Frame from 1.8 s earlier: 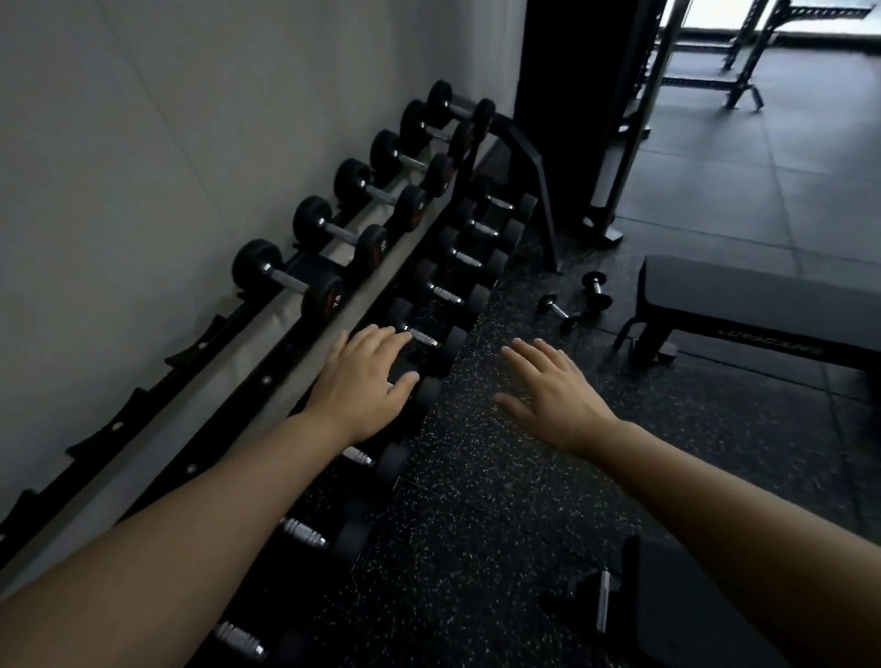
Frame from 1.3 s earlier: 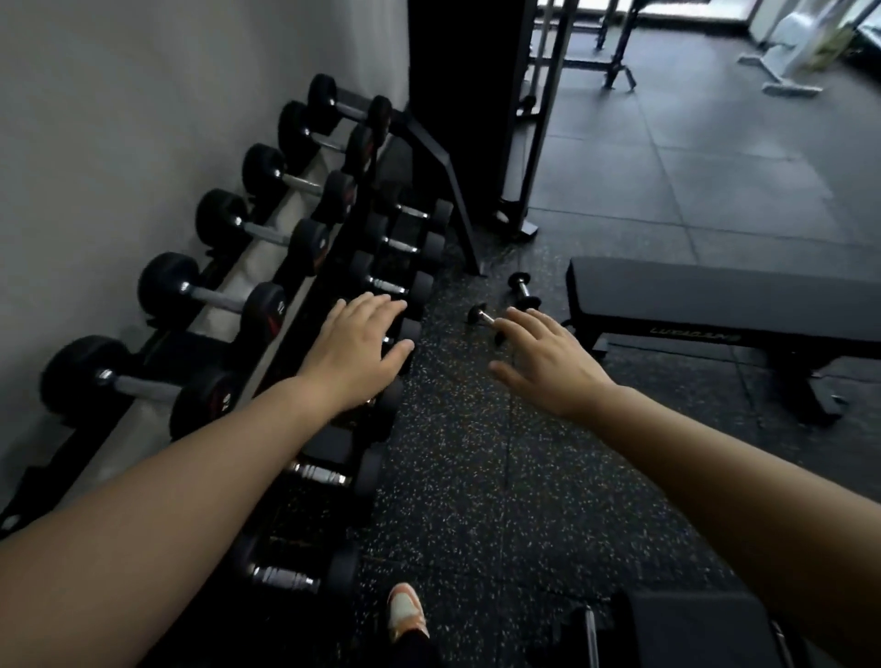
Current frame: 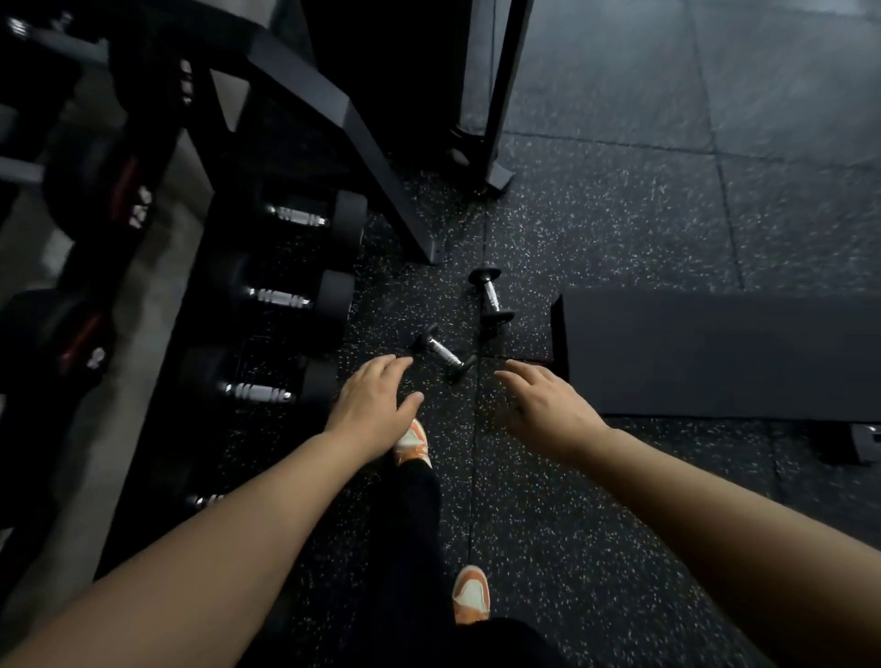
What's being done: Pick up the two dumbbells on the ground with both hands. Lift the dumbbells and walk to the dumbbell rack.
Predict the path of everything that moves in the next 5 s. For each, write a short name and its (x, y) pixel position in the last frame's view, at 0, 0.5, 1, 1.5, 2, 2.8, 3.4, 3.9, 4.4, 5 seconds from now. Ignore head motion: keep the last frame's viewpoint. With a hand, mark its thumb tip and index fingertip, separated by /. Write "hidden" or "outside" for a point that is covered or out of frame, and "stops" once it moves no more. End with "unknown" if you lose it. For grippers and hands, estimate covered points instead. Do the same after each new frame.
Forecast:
small black dumbbell with thin ends: (443, 353) (443, 353) (443, 353) (446, 359) (448, 362) (444, 354) (417, 268) (216, 504) hidden hidden
small black dumbbell with thin ends: (491, 296) (491, 296) (491, 296) (491, 296) (489, 291) (485, 308) (475, 200) (274, 277) outside hidden
left hand: (419, 391)/(406, 355) (447, 338)/(434, 329) (450, 333)/(435, 343) (447, 336)/(438, 353) (446, 342)/(442, 356) (446, 335)/(445, 346) (418, 238)/(415, 253) (176, 432)/(183, 470) unknown
right hand: (499, 407)/(498, 368) (491, 335)/(492, 320) (485, 327)/(484, 317) (483, 318)/(482, 310) (480, 295)/(492, 288) (470, 301)/(478, 305) (446, 187)/(458, 199) (192, 297)/(240, 288) unknown

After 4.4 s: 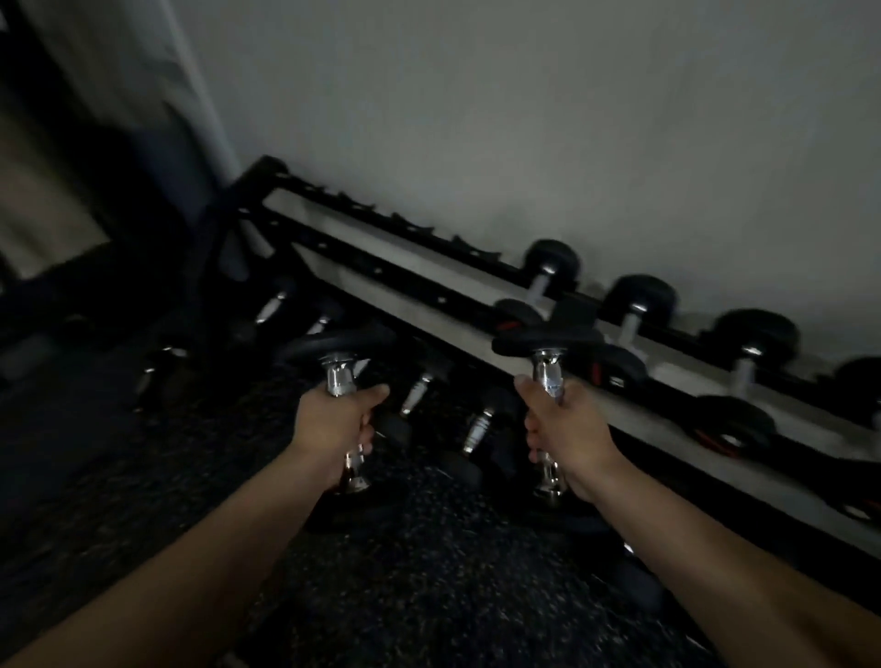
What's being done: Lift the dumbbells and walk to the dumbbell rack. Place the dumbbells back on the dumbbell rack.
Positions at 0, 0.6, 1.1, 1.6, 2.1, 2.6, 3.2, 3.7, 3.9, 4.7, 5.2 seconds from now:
small black dumbbell with thin ends: (346, 424) (158, 315) (73, 262) (98, 182) (198, 154) (275, 178) (284, 184) (281, 182) (281, 183) (276, 177) (245, 171)
small black dumbbell with thin ends: (549, 424) (294, 261) (182, 223) (181, 177) (246, 164) (294, 181) (314, 191) (321, 193) (322, 194) (313, 188) (277, 181)
left hand: (387, 389)/(357, 402) (189, 285)/(163, 302) (112, 246)/(87, 259) (141, 180)/(117, 185) (231, 163)/(214, 163) (299, 190)/(288, 186) (308, 198)/(297, 193) (306, 195)/(296, 193) (306, 195)/(296, 194) (295, 188)/(293, 189) (170, 217)/(169, 221)
right hand: (520, 376)/(535, 399) (270, 248)/(287, 260) (172, 215)/(188, 228) (186, 173)/(198, 187) (260, 168)/(262, 181) (310, 187)/(310, 198) (330, 196)/(330, 209) (334, 197)/(336, 211) (337, 199)/(339, 210) (321, 197)/(342, 206) (232, 221)/(246, 216)

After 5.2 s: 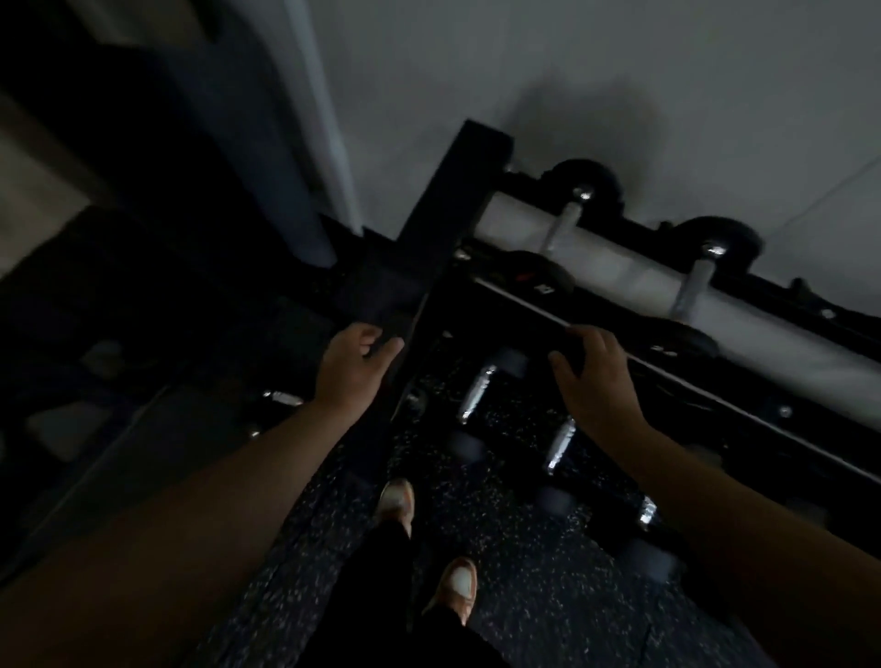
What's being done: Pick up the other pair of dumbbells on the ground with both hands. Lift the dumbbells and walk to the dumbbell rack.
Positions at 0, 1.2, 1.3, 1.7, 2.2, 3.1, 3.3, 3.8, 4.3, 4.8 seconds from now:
black dumbbell with thick ends: (253, 437) (253, 437) (253, 437) (253, 437) (257, 455) (229, 463) (205, 452) (185, 455) (250, 568) outside
black dumbbell with thick ends: (284, 398) (284, 398) (284, 398) (284, 398) (295, 399) (300, 429) (278, 433) (303, 468) outside outside
left hand: (397, 340)/(381, 336) (193, 478)/(184, 478) (212, 468)/(202, 469) (264, 439)/(254, 446) (272, 434)/(265, 446) (244, 438)/(242, 452) (225, 426)/(220, 444) (223, 426)/(209, 443) (322, 537)/(278, 553) outside
right hand: (554, 360)/(569, 338) (252, 456)/(264, 435) (259, 445)/(270, 426) (272, 414)/(282, 406) (275, 405)/(290, 395) (279, 419)/(291, 420) (256, 422)/(268, 426) (283, 433)/(297, 445) (451, 667)/outside outside

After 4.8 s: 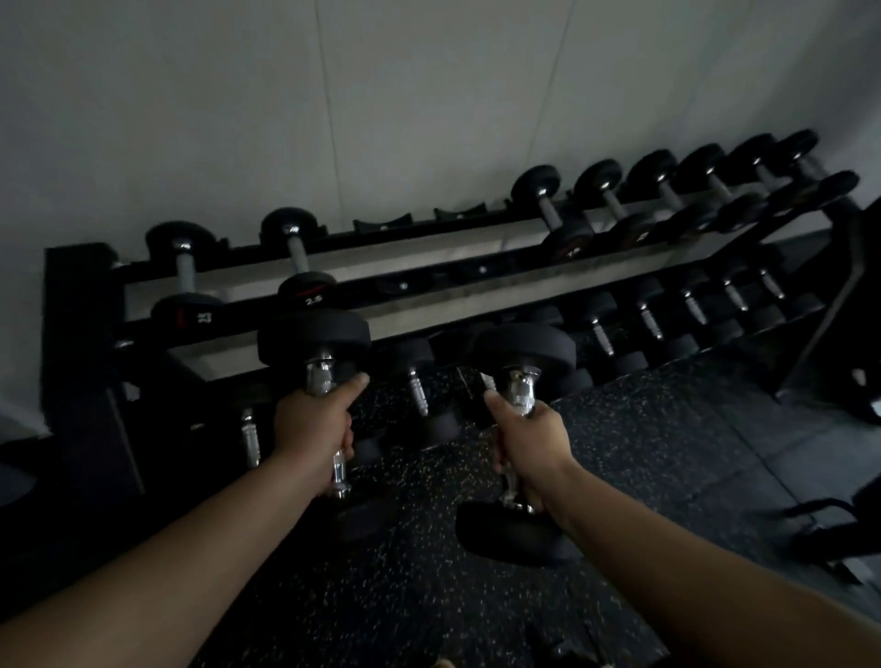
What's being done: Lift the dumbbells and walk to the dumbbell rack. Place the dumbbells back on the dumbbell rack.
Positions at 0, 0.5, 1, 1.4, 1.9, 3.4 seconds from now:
black dumbbell with thick ends: (329, 428) (388, 281) (396, 247) (399, 237) (397, 245) (396, 245)
black dumbbell with thick ends: (519, 441) (529, 305) (510, 244) (492, 229) (482, 229) (476, 241)
left hand: (367, 374)/(349, 405) (413, 249)/(399, 268) (411, 226)/(404, 238) (408, 221)/(402, 231) (408, 229)/(400, 241) (408, 229)/(398, 240)
right hand: (490, 393)/(500, 423) (506, 266)/(513, 287) (490, 218)/(498, 237) (471, 211)/(483, 225) (462, 211)/(472, 223) (457, 222)/(465, 233)

